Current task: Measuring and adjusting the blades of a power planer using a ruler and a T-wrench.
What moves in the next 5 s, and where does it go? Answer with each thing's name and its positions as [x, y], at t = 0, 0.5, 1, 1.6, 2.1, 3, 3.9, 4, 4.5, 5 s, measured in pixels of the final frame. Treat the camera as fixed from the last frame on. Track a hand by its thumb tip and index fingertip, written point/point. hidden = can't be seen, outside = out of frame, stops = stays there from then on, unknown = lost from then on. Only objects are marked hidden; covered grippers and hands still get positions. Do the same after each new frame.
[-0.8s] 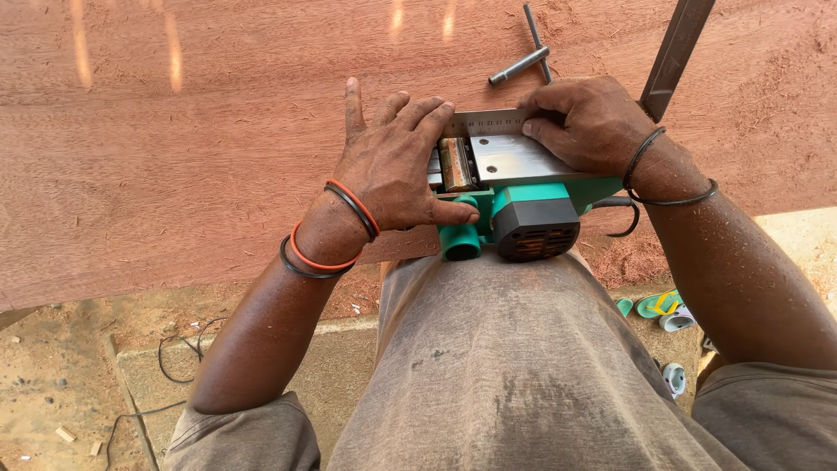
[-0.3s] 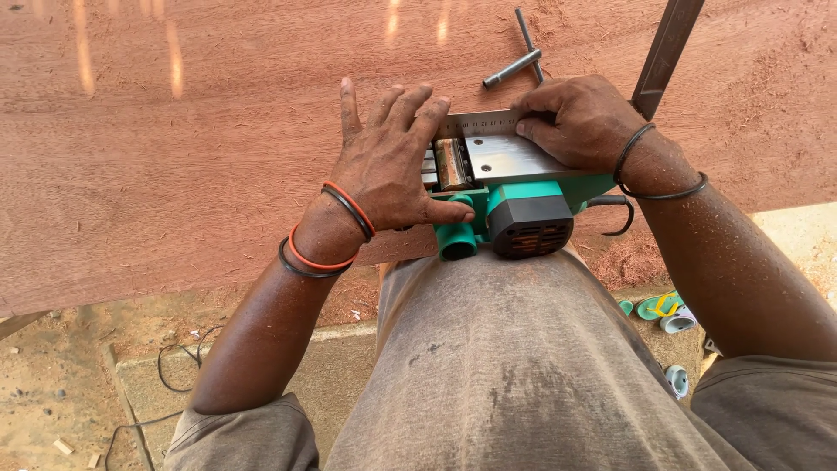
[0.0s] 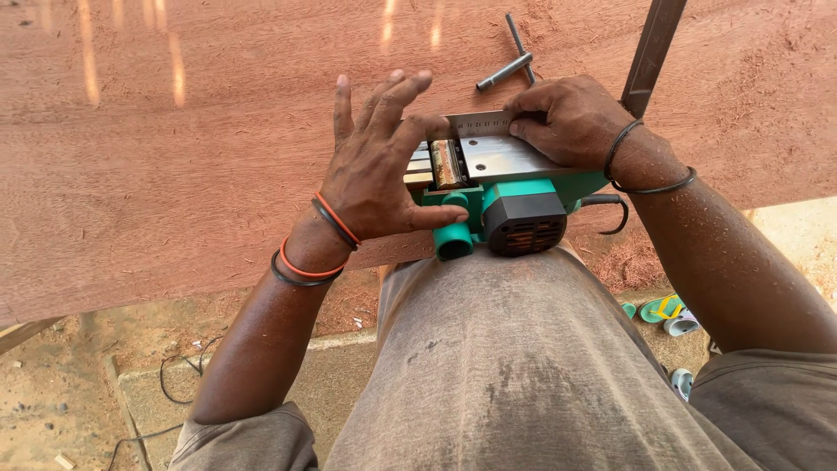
left hand: [465, 220]/[442, 125] [435, 97]/[435, 97] [440, 119]/[434, 114] stops

